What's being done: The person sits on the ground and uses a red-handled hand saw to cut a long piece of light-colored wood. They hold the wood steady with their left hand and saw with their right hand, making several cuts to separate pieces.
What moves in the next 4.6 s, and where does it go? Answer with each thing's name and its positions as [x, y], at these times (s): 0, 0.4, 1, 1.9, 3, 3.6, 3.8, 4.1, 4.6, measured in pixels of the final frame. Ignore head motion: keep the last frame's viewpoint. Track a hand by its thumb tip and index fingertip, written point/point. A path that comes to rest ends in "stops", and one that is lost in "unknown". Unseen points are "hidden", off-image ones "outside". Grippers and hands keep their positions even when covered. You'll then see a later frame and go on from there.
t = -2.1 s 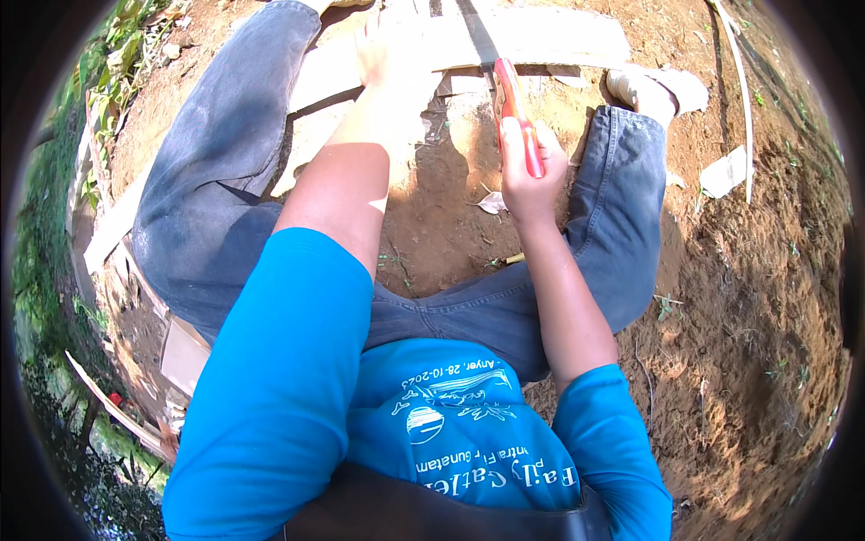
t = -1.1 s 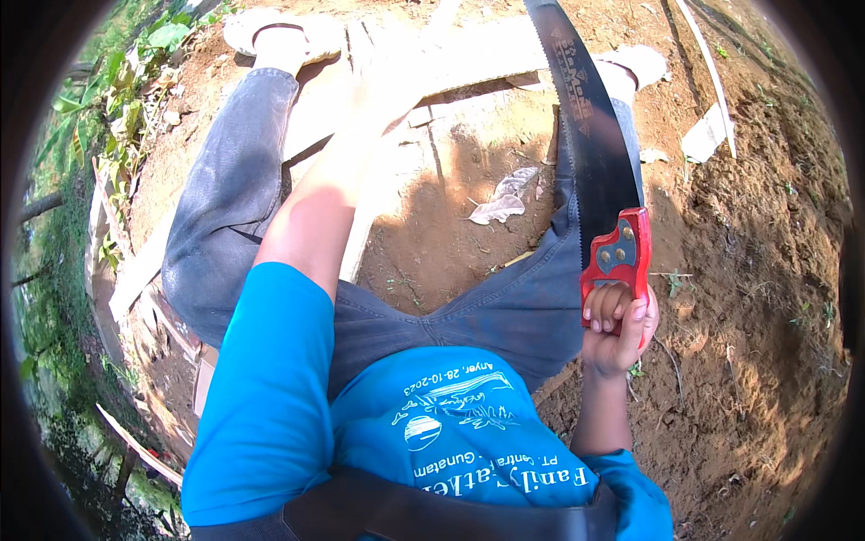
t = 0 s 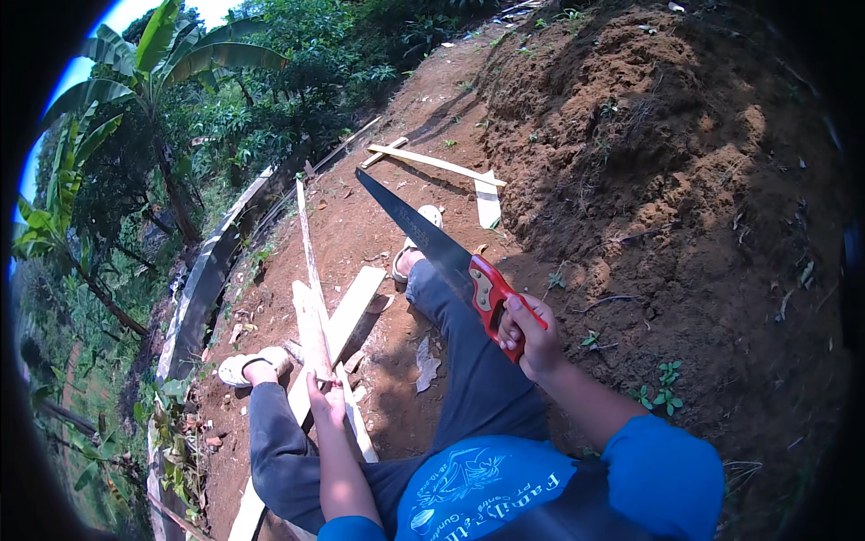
red-handled hand saw: [459, 270] [431, 242] [412, 285] [376, 333] [381, 334] [382, 337] [399, 346] [368, 325] [393, 344]
long wide pale plank: [300, 395] [300, 395] [300, 395] [298, 390] [308, 372] stops
short weathered wood piece: [312, 329] [372, 284] [451, 354] [447, 331] stops
left hand: [310, 368]/[318, 367] [382, 338]/[379, 331] [456, 389]/[437, 371] [341, 376]/[316, 355] [342, 343]/[322, 338] [339, 336]/[327, 335] stops
right hand: [515, 295]/[515, 321] [499, 266]/[484, 290] [460, 298]/[453, 316] [405, 350]/[411, 358] [407, 356]/[415, 364] [408, 358]/[418, 366] [428, 368]/[440, 375] [393, 346]/[406, 354] [419, 369]/[425, 371]

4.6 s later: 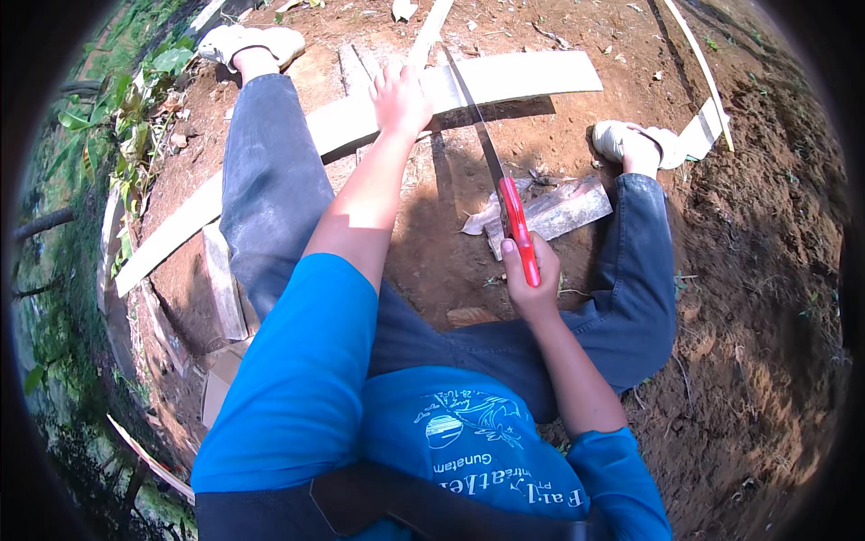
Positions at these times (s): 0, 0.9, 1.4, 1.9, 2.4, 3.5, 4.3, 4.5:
red-handled hand saw: [499, 173] [508, 162] [500, 170] [489, 177] [496, 170] [553, 173] [549, 159] [545, 160]
long wide pale plank: [338, 124] [341, 98] [341, 98] [341, 98] [341, 98] [343, 123] [314, 126] [314, 126]
long narrow wooden strip: [419, 51] [423, 45] [410, 42] [408, 28] [398, 29] [398, 49] [394, 51] [381, 51]
left hand: [424, 80]/[411, 67] [431, 61]/[409, 47] [417, 61]/[391, 49] [411, 54]/[402, 18] [401, 48]/[391, 16] [412, 130]/[404, 72] [395, 67]/[374, 58] [382, 64]/[363, 56]
right hand: [503, 240]/[504, 245] [501, 231]/[507, 252] [492, 243]/[499, 265] [484, 253]/[494, 274] [493, 243]/[500, 263] [542, 238]/[541, 252] [555, 234]/[556, 250] [552, 234]/[556, 252]

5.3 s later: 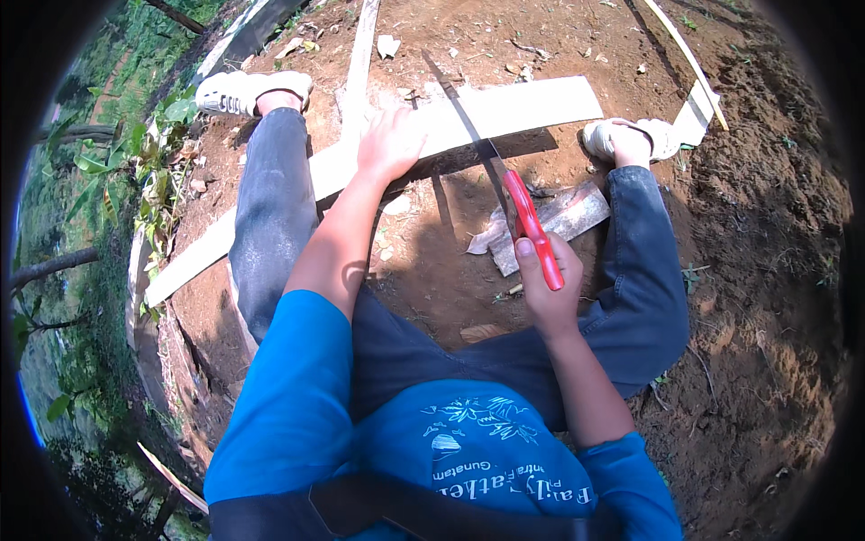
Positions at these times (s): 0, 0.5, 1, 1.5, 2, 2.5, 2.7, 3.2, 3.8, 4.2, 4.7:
red-handled hand saw: [501, 170] [480, 156] [475, 157] [474, 155] [474, 148] [502, 242] [467, 135] [503, 243] [468, 157] [476, 186] [499, 240]
long wide pale plank: [335, 166] [330, 168] [280, 203] [280, 203] [332, 166] [342, 162] stops
left hand: [424, 133]/[408, 109] [407, 125]/[409, 122] outside outside [402, 110]/[392, 103] [415, 123]/[409, 114] stops
right hand: [516, 240]/[517, 250] [488, 218]/[496, 239] [480, 225]/[488, 237] [494, 211]/[505, 211] [479, 210]/[498, 164] [507, 316]/[532, 261] [475, 188]/[491, 151] [506, 310]/[529, 262] [476, 220]/[491, 178] [485, 246]/[503, 197] [506, 304]/[528, 256]

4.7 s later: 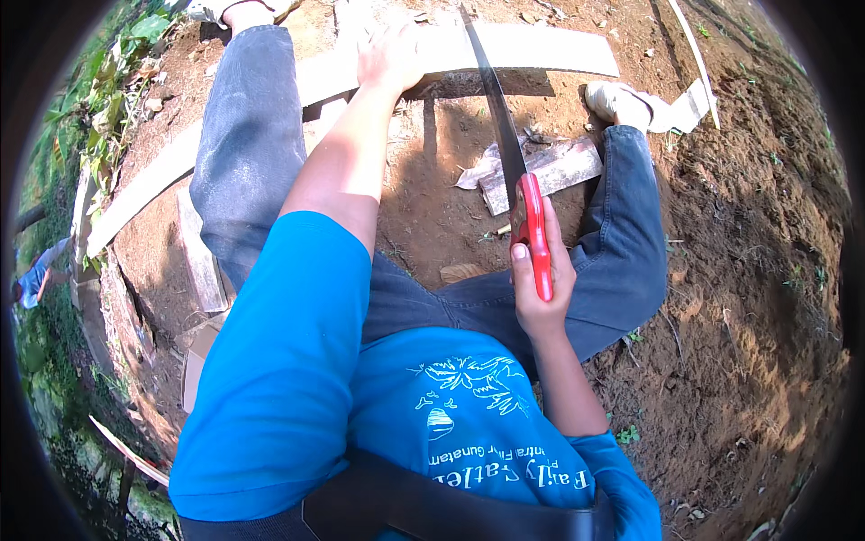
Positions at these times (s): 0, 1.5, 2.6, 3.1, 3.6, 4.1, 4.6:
red-handled hand saw: [516, 173] [496, 98] [528, 180] [496, 77] [498, 99] [520, 141] [499, 93]
left hand: [420, 40]/[411, 31] [425, 44]/[415, 34] [420, 41]/[411, 29] [426, 41]/[414, 25] [452, 74]/[446, 46] stops
right hand: [518, 242]/[545, 195] [498, 169]/[520, 128] [534, 257]/[559, 208] [500, 139]/[518, 101] [500, 168]/[521, 127] [521, 207]/[544, 157] [493, 156]/[516, 116]

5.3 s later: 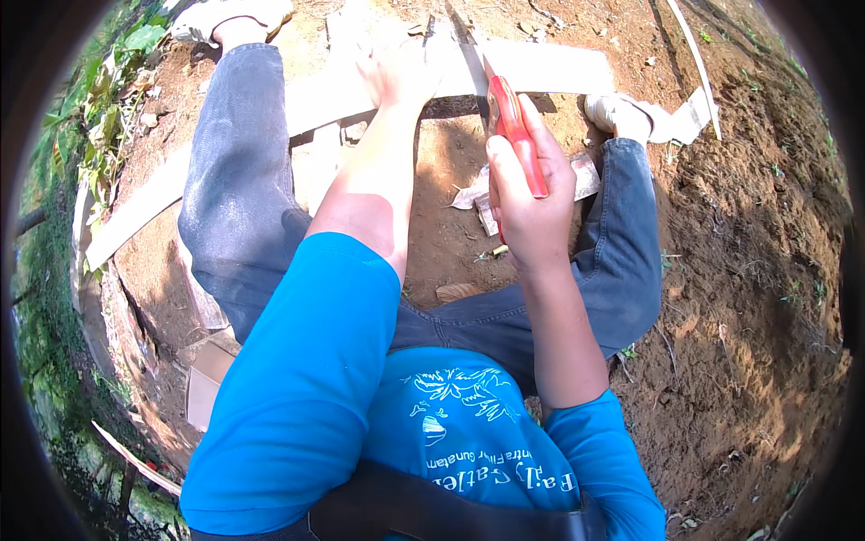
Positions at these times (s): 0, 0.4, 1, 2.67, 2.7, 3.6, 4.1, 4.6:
red-handled hand saw: [495, 84] [495, 114] [507, 88] [473, 75] [474, 75] [489, 87] [547, 107] [474, 135]
left hand: [436, 40]/[415, 25] [428, 39]/[408, 27] [431, 45]/[410, 37] [436, 35]/[421, 50] [436, 34]/[419, 50] [435, 30]/[425, 55] [434, 32]/[419, 50] [431, 42]/[414, 32]
right hand: [491, 152]/[514, 105] [493, 190]/[516, 140] [504, 170]/[528, 117] [472, 140]/[494, 93] [473, 140]/[495, 93] [497, 166]/[520, 117] [551, 174]/[571, 137] [465, 218]/[495, 165]

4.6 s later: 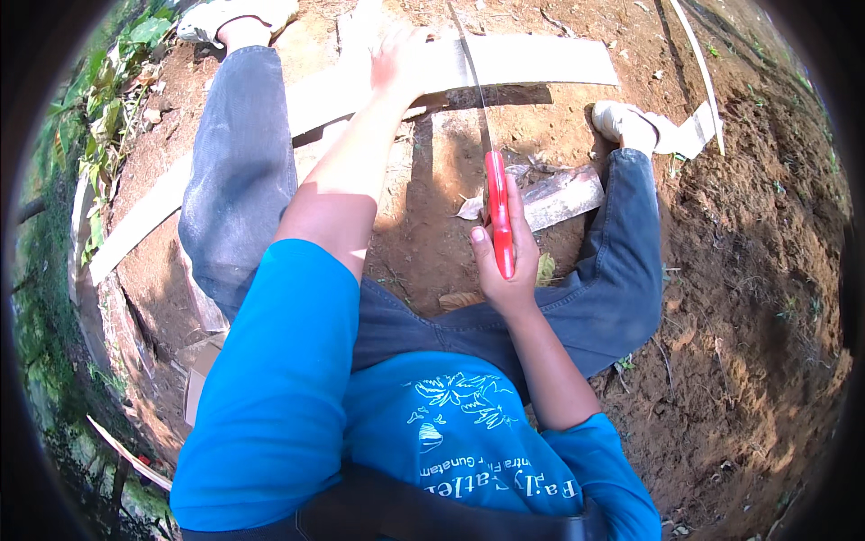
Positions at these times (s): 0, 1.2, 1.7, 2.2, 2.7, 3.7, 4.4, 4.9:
red-handled hand saw: [489, 149] [500, 143] [515, 132] [536, 116] [535, 111] [545, 170] [547, 83] [514, 58]
long wide pale plank: [328, 97] [315, 98] [309, 91] [330, 69] [328, 82] stops
left hand: [449, 51]/[431, 39] [418, 76]/[418, 53] [389, 76]/[388, 65] [395, 76]/[395, 65] [410, 74]/[410, 53] [407, 55]/[409, 50] [406, 57]/[409, 46] [411, 54]/[421, 43]
right hand: [476, 230]/[508, 180] [503, 216]/[523, 166] [514, 204]/[536, 154] [537, 186]/[549, 145] [544, 186]/[566, 142] [550, 254]/[578, 198] [556, 155]/[575, 109] [511, 98]/[529, 66]

